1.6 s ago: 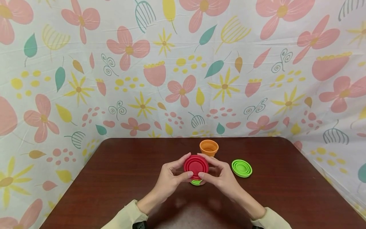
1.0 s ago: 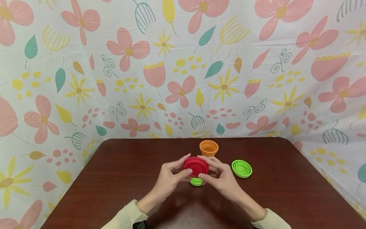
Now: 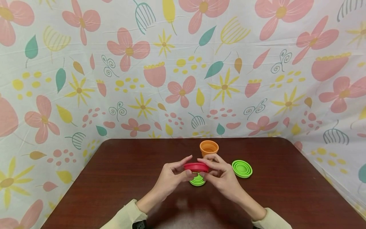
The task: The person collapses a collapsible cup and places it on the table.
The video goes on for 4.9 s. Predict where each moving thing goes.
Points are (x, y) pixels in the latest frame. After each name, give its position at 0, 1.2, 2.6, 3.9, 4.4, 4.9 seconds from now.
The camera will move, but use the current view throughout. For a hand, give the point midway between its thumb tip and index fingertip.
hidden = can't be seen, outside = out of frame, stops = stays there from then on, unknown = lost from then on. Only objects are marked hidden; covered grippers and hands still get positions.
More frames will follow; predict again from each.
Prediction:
red collapsible cup: (196, 167) (196, 168) (179, 160) (165, 160) (165, 163) (165, 164)
left hand: (198, 163) (199, 166) (179, 159) (165, 160) (165, 163) (166, 165)
right hand: (205, 168) (204, 166) (185, 158) (172, 159) (172, 163) (173, 165)

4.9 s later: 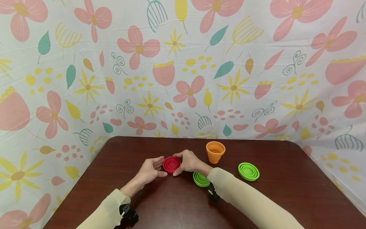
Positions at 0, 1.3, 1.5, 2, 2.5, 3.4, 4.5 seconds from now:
left hand: (172, 165) (194, 171) (199, 177) (205, 182) (207, 178) (212, 149) (216, 150)
right hand: (179, 165) (197, 169) (203, 174) (212, 181) (222, 174) (229, 149) (224, 150)

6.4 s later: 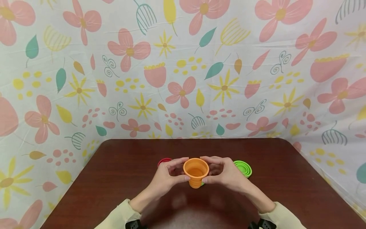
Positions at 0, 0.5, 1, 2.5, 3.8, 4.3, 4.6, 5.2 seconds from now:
orange collapsible cup: (196, 172) (197, 173) (197, 177) (197, 182) (196, 178) (196, 176) (196, 174) (199, 172)
right hand: (206, 168) (207, 169) (208, 170) (209, 175) (209, 170) (210, 170) (209, 169) (212, 166)

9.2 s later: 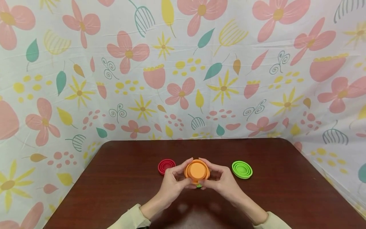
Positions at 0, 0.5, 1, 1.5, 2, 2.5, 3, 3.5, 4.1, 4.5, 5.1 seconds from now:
orange collapsible cup: (197, 171) (198, 171) (197, 172) (198, 174) (198, 175) (197, 176) (197, 178) (197, 179) (196, 176) (196, 175) (196, 173)

